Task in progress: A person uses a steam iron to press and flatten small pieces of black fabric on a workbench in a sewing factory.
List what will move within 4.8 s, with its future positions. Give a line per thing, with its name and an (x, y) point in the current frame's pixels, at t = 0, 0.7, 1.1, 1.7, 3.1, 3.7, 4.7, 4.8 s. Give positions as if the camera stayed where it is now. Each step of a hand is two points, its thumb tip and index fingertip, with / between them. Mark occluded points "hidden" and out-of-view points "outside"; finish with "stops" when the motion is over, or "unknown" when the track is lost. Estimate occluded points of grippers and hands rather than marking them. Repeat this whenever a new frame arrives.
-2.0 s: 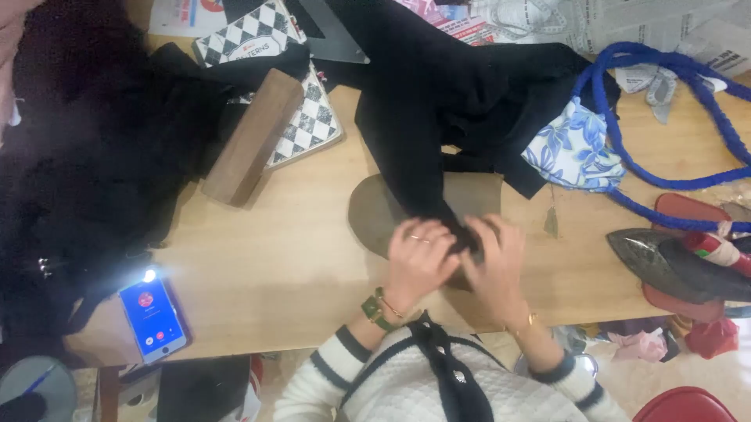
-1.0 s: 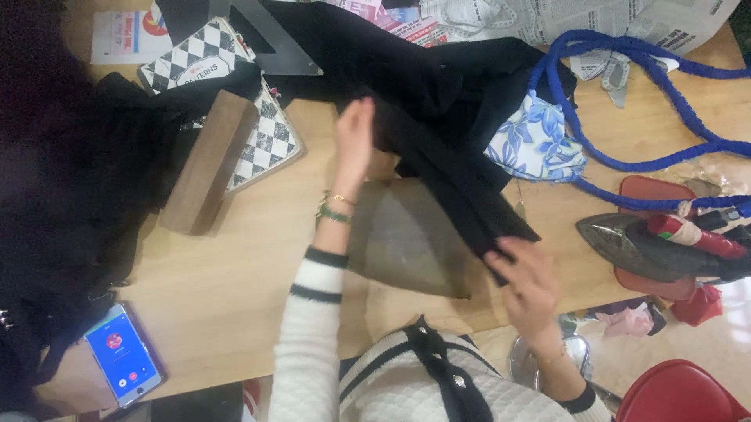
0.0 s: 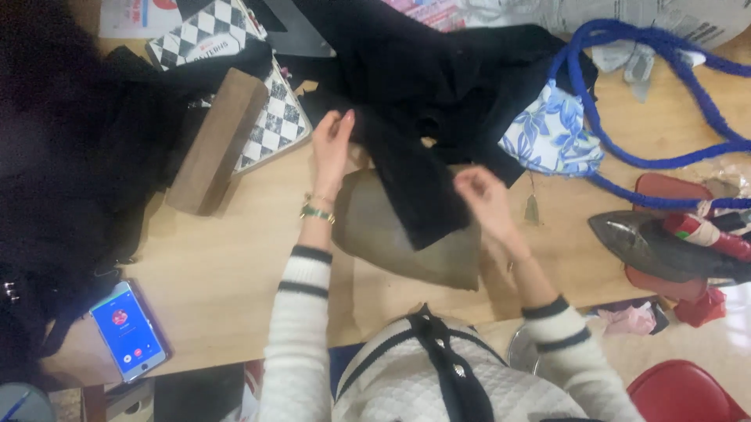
narrow black fabric sleeve: (399, 170) (412, 167) (412, 168) (404, 165) (408, 100) (411, 171) (423, 176) (411, 165)
left hand: (350, 114)/(343, 113) (437, 247)/(435, 224) (438, 245)/(419, 222) (434, 244)/(411, 231) (354, 117)/(376, 81) (473, 268)/(472, 236) (408, 174)/(401, 158) (457, 235)/(456, 212)
right hand: (455, 184)/(454, 178) (475, 229)/(469, 208) (463, 223)/(456, 204) (439, 214)/(440, 209) (459, 95)/(446, 66) (479, 222)/(480, 199) (463, 264)/(455, 230) (477, 263)/(469, 224)

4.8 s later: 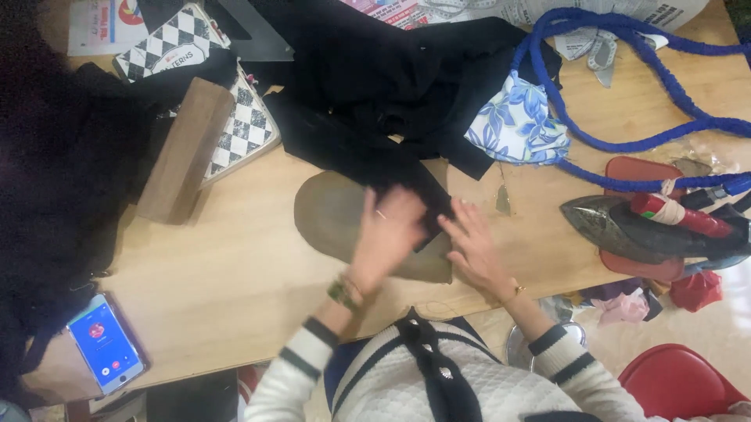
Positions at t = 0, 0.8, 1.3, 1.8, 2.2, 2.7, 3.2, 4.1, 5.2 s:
blue and white floral cloth: (518, 127) (530, 145) (474, 275) (454, 282) (448, 291) (442, 282) (427, 237) (420, 241) (412, 249)
steam iron with red handle: (645, 227) (645, 227) (645, 227) (645, 227) (645, 227) (645, 227) (645, 227) (507, 253) (469, 243)
left hand: (424, 230)/(422, 207) (424, 256)/(424, 238) (455, 262)/(458, 269) (440, 267)/(440, 245) (442, 282)/(440, 285) (405, 259)/(404, 252) (451, 251)/(443, 217) (430, 265)/(420, 233) (353, 234)/(351, 228)
right hand: (444, 256)/(434, 218) (584, 138)/(577, 141) (495, 255)/(488, 254) (459, 273)/(461, 265) (466, 297)/(478, 298) (477, 256)/(471, 243) (497, 191)/(504, 168) (516, 238)/(534, 212) (451, 233)/(473, 217)

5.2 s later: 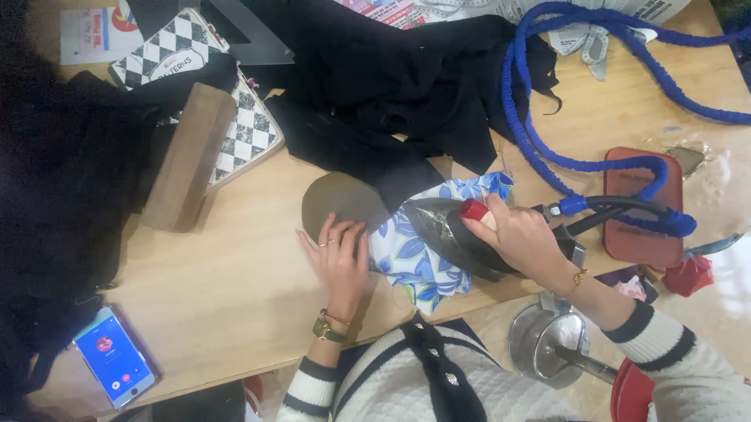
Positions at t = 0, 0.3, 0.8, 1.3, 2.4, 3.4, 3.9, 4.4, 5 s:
narrow black fabric sleeve: (358, 158) (358, 158) (358, 158) (358, 158) (358, 158) (364, 156) (429, 190) (353, 212) (337, 204)
blue and white floral cloth: (417, 250) (417, 250) (417, 250) (417, 250) (162, 81) (155, 89) stops
steam iron with red handle: (483, 237) (484, 236) (488, 235) (523, 243) (674, 223) (655, 219) stops
left hand: (365, 233)/(363, 227) (364, 237)/(362, 232) (382, 237)/(376, 229) (400, 232)/(387, 222) (137, 101)/(124, 89) (449, 230)/(454, 211) (363, 165)/(368, 160) (317, 170)/(314, 174) (307, 163)/(301, 159)
right hand: (463, 229)/(483, 212) (467, 227)/(486, 211) (473, 231)/(488, 211) (507, 238)/(519, 216) (658, 181)/(674, 162) (444, 220)/(441, 206) (535, 177)/(525, 173) (473, 192)/(465, 184) (430, 247)/(425, 216)

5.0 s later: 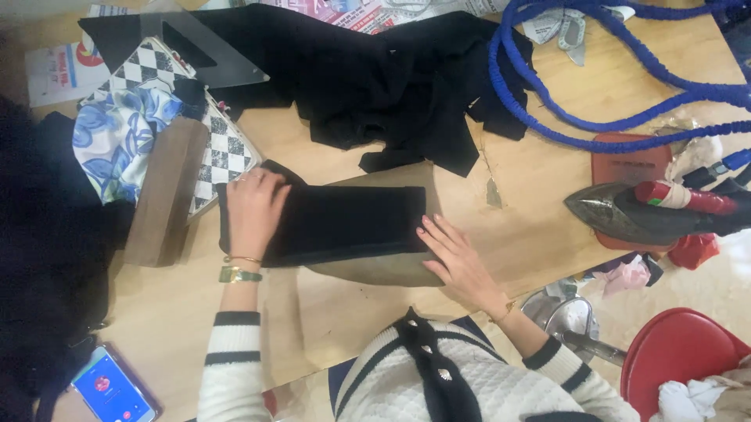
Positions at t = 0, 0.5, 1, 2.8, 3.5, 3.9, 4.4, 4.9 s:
narrow black fabric sleeve: (326, 223) (318, 220) (335, 223) hidden (267, 211) stops
wide black fabric bodice panel: hidden hidden hidden hidden (430, 125) (423, 119) (487, 96) (431, 122)
left hand: (289, 187)/(283, 183) (419, 255)/(427, 231) (374, 223)/(380, 215) unknown
right hand: (423, 260)/(415, 229) (444, 235)/(446, 210) (439, 240)/(446, 192) (436, 208)/(446, 176) (402, 159)/(396, 150) (418, 137)/(418, 134) (580, 56)/(577, 60) (499, 140)/(517, 116)

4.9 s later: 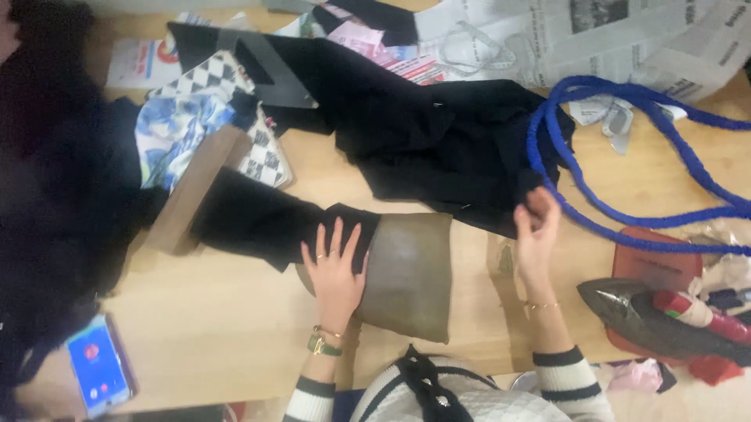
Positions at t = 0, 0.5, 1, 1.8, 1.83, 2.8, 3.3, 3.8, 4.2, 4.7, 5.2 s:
narrow black fabric sleeve: (282, 226) (336, 226) (360, 238) (408, 239) (400, 233) (197, 143) stops
wide black fabric bodice panel: (464, 188) (464, 188) (464, 188) (464, 188) (464, 188) (464, 188) (462, 171) (629, 215) (622, 219) (402, 246) (418, 246)
olive-brown rounded pressing pad: (387, 273) (443, 273) (403, 297) (403, 297) (403, 297) (446, 267) (449, 268) (445, 282) stops
left hand: (368, 253)/(362, 228) (426, 266)/(424, 229) (422, 288)/(422, 276) (294, 248)/(298, 219) (281, 237)/(285, 207) (394, 245)/(377, 218) (395, 253)/(371, 227) (470, 236)/(487, 215) (502, 327)/(491, 341) (471, 337)/(468, 351) (395, 279)/(389, 255)
right hand: (521, 209)/(542, 191) (480, 234)/(490, 212) (421, 296)/(424, 257) (499, 243)/(487, 239) (490, 244)/(480, 234) (484, 189)/(495, 185) (494, 161)/(495, 156) outside (711, 164)/(710, 121) (467, 239)/(469, 215) (498, 289)/(522, 271)

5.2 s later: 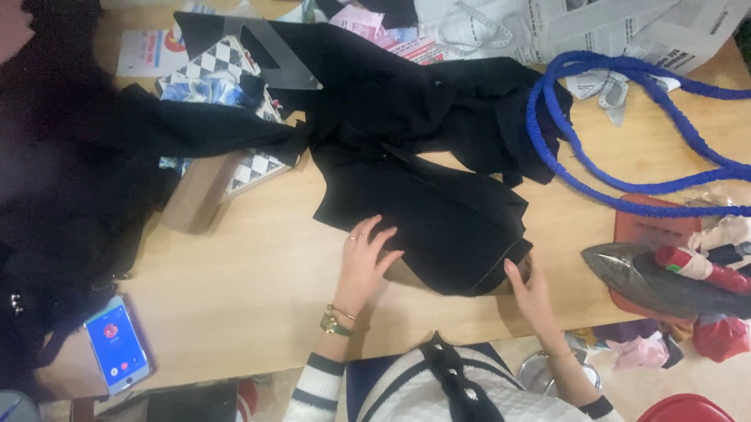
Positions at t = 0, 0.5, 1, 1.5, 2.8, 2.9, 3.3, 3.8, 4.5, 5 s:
wide black fabric bodice panel: (422, 217) (408, 228) (401, 254) (400, 257) (401, 253) (403, 250) (396, 256) (378, 254) (364, 245) (364, 245)
blue and white floral cloth: (202, 91) (202, 91) (202, 91) (202, 91) (202, 91) (202, 91) (202, 91) (202, 91) (211, 86) (362, 113)
left hand: (402, 250)/(395, 228) (416, 292)/(408, 294) (417, 292)/(415, 285) (333, 253)/(332, 251) (471, 275)/(459, 245) (474, 277)/(462, 245) (433, 269)/(422, 236) (368, 254)/(356, 228) (203, 88)/(174, 86) (381, 188)/(377, 194)
right hand: (502, 256)/(525, 241) (511, 255)/(525, 238) (535, 257)/(542, 244) (534, 260)/(548, 245) (473, 259)/(469, 249) (488, 259)/(486, 247) (515, 259)/(517, 242) (494, 258)/(492, 243) (531, 260)/(538, 246) (524, 254)/(530, 231)

